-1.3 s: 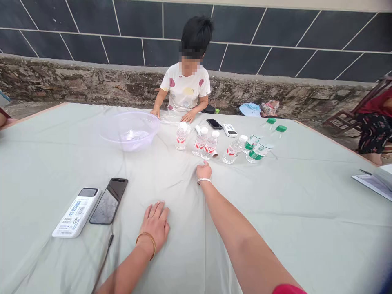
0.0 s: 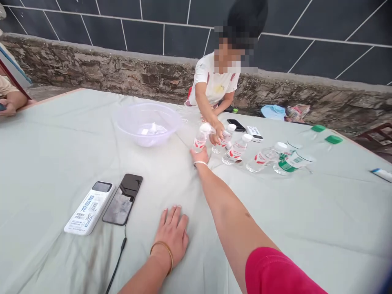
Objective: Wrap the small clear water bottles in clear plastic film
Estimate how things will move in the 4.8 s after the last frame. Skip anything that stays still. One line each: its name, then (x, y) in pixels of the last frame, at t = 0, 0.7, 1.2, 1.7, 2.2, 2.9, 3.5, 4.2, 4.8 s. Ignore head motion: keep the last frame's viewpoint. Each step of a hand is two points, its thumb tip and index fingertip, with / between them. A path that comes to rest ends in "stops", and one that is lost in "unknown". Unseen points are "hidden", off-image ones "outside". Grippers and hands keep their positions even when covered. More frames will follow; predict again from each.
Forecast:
small clear water bottle with red label: (202, 138) outside outside (193, 288) (190, 292) (180, 293) (181, 291) outside (155, 283)
clear plastic film piece: (202, 138) outside outside outside outside outside outside outside outside
slim white utility knife: (249, 243) (249, 243) (246, 243) (210, 237) (267, 277) outside stops
left hand: (184, 231)/(185, 219) (207, 281)/(192, 250) (195, 280)/(186, 252) (183, 271)/(183, 252) (176, 273)/(170, 247) (177, 275)/(163, 247) (171, 273)/(162, 247) (179, 282)/(180, 253) (163, 274)/(147, 238)
right hand: (191, 149)/(201, 147) outside outside (237, 276)/(222, 265) outside (211, 267)/(205, 281) (214, 272)/(218, 290) outside/(196, 256) outside/(199, 263)

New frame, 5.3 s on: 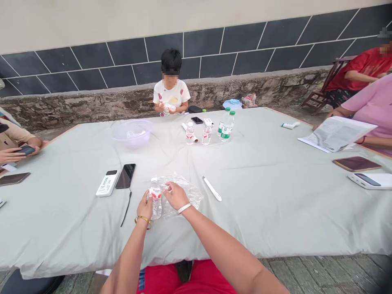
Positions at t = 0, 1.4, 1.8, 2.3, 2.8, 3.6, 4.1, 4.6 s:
small clear water bottle with red label: (156, 198) (193, 180) (186, 175) (189, 176) (192, 169) stops
clear plastic film piece: (177, 194) (172, 198) (168, 187) (171, 189) (168, 194) (160, 201) (161, 198) (166, 198)
left hand: (150, 195)/(149, 191) (151, 204)/(149, 207) (153, 199)/(150, 197) (162, 199)/(159, 202) (161, 208)/(159, 213) (153, 185)/(153, 190) (150, 183)/(150, 187) (168, 194)/(162, 204)
right hand: (165, 191)/(167, 185) (191, 184)/(199, 173) (184, 184)/(191, 169) (187, 183)/(190, 174) (188, 175)/(196, 166) (162, 224)/(161, 217) (168, 221)/(172, 226) (167, 201)/(169, 202)

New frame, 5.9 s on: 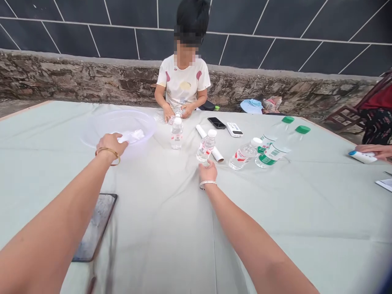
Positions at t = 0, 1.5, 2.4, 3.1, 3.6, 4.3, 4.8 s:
small clear water bottle with red label: (206, 147) (210, 155) stops
small clear water bottle with red label: (176, 134) outside outside outside outside outside outside
clear plastic film piece: (122, 140) (97, 153) stops
clear plastic film piece: (176, 133) outside outside outside outside outside outside
slim white utility knife: outside outside outside outside (257, 291) (254, 281) (254, 281)
left hand: (124, 132)/(119, 139) outside outside/(184, 281) outside/(185, 282) outside/(183, 281) outside/(179, 273) outside
right hand: (201, 163)/(208, 160) outside (241, 287)/(235, 273) outside outside/(265, 287) outside outside

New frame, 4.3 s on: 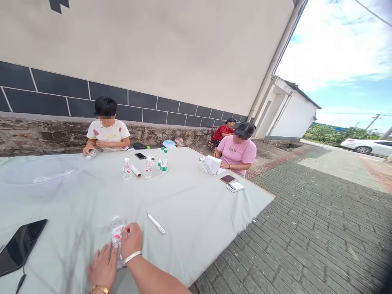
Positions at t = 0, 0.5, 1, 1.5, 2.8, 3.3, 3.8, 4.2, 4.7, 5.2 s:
small clear water bottle with red label: (118, 237) (105, 255) (108, 253) (111, 251) (115, 246) (112, 248) (110, 244) (113, 244) (111, 243) (109, 244)
clear plastic film piece: (118, 234) (105, 250) (114, 251) (113, 248) (117, 247) (120, 250) (113, 244) (116, 245) (121, 244) (120, 225)
left hand: (114, 245)/(111, 242) (98, 261)/(98, 253) unknown
right hand: (128, 230)/(124, 232) (111, 244)/(112, 250) (132, 238)/(132, 244) (128, 246)/(131, 254) (137, 259)/(131, 266) (144, 250)/(141, 257) (114, 227)/(110, 220) (126, 224)/(125, 231) (139, 220)/(137, 213) (108, 234)/(112, 220)

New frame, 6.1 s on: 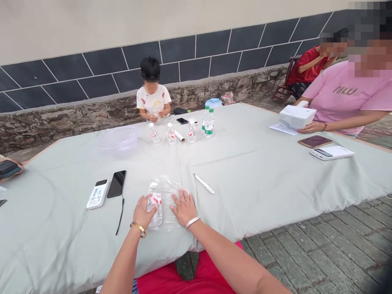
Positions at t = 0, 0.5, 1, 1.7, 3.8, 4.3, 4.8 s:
small clear water bottle with red label: (155, 207) (141, 206) (141, 207) (165, 197) (185, 169) stops
clear plastic film piece: (166, 202) (161, 203) (168, 200) (154, 205) (183, 252) (169, 232) (158, 224)
left hand: (155, 207)/(151, 196) (140, 202)/(135, 201) (134, 204)/(140, 203) (144, 200)/(137, 199) unknown
right hand: (171, 205)/(172, 194) (177, 198)/(177, 189) (134, 217)/(129, 206) (160, 204)/(163, 184) (151, 258)/(156, 256) (180, 225)/(177, 225) (170, 249)/(172, 251)

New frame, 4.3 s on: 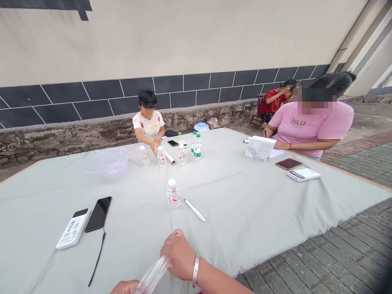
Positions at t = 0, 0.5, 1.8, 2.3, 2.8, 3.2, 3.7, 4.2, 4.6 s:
small clear water bottle with red label: (173, 194) (173, 194) (173, 194) (173, 194) (172, 191) (172, 190) (166, 170) (162, 156) (161, 156)
clear plastic film piece: (153, 275) (141, 265) (161, 235) (138, 242) (141, 229) (131, 194) (117, 162) (108, 167) (108, 167)
right hand: (166, 264)/(163, 264) outside (161, 236)/(161, 231) (176, 215)/(178, 206) (169, 197)/(175, 193) (169, 198)/(174, 195) unknown

